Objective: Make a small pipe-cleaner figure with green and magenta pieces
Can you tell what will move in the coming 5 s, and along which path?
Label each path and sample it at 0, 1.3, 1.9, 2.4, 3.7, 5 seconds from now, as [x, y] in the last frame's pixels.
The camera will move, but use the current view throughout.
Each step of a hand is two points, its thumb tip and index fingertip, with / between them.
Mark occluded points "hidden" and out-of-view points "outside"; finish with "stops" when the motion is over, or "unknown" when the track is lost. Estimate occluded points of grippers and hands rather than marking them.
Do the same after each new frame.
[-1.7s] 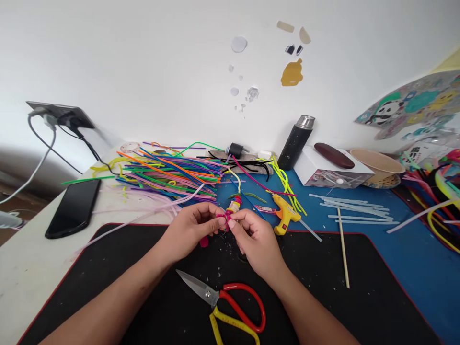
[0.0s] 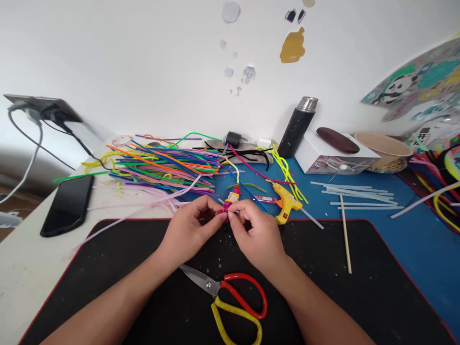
left hand: [229, 213]/[222, 217] [229, 213]/[221, 212] [229, 214]/[221, 213] [225, 207]/[223, 204] stops

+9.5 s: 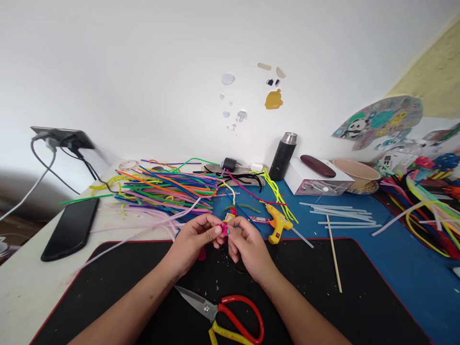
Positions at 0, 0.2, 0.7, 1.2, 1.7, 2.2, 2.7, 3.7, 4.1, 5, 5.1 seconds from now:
magenta pipe-cleaner piece with pale pink stem: [224, 228] [220, 224] [210, 213] [212, 213] [218, 216] [221, 220] [222, 220] [216, 216] [220, 221] stops
left hand: [225, 227]/[223, 230] [220, 221]/[216, 224] [209, 212]/[207, 215] [213, 213]/[210, 214] [219, 217]/[215, 217] [223, 222]/[219, 221] [225, 224]/[221, 217] [216, 216]/[213, 216] [220, 221]/[218, 220] stops
right hand: [226, 224]/[228, 231] [232, 219]/[232, 227] [217, 226]/[225, 246] [232, 201]/[231, 213] [227, 210]/[226, 217] [223, 217]/[223, 223] [227, 212]/[230, 222] [239, 202]/[236, 208] [226, 215]/[224, 219] [221, 219]/[223, 224] [220, 220]/[221, 224]

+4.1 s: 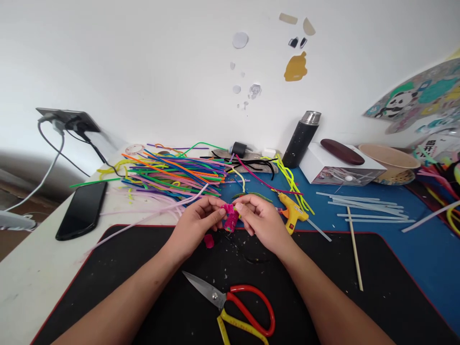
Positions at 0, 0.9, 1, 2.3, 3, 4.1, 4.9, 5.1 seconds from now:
left hand: [230, 209]/[227, 208] [231, 209]/[227, 213] [230, 208]/[226, 212] [230, 210]/[226, 212] [228, 210]/[227, 213] [228, 208]/[221, 217] [227, 206]/[222, 211] [230, 208]/[224, 212]
right hand: [236, 203]/[233, 207] [230, 208]/[232, 213] [229, 208]/[231, 212] [230, 210]/[234, 219] [228, 211]/[232, 219] [230, 209]/[233, 217] [233, 204]/[232, 213] [231, 205]/[230, 212]

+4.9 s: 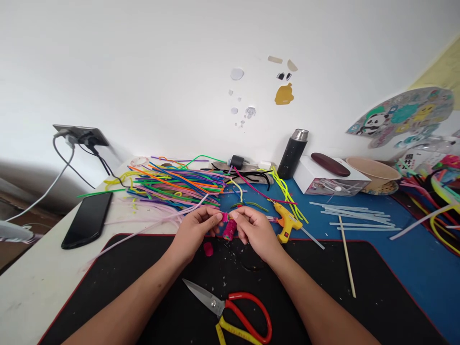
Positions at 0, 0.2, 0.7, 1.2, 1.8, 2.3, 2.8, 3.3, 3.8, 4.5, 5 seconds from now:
left hand: [226, 214]/[221, 219] [228, 216]/[223, 220] [230, 219]/[226, 220] [229, 222]/[225, 224] [229, 220]/[225, 224] [228, 222]/[225, 225] [228, 222]/[225, 225] [231, 223]/[230, 222] [230, 220]/[226, 219] [228, 219]/[226, 218] [229, 222]/[223, 222]
right hand: [231, 212]/[230, 221] [229, 213]/[228, 219] [229, 216]/[231, 223] [226, 220]/[230, 224] [228, 219]/[231, 224] [228, 220]/[232, 224] [228, 221]/[232, 224] [228, 219]/[232, 225] stops

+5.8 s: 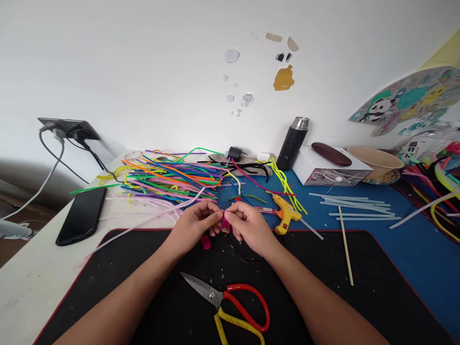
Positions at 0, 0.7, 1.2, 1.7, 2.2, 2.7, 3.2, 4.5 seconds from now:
small magenta pipe-cleaner coil: [206, 242] [206, 242] [206, 242] [206, 242] [206, 242] [206, 244] [216, 217] [217, 213]
left hand: [228, 213]/[221, 217] [226, 213]/[224, 213] [225, 213]/[221, 214] [214, 202]/[211, 209] [209, 232]/[209, 228] [203, 246]/[204, 243] [221, 221]/[214, 216] [221, 216]/[218, 207]

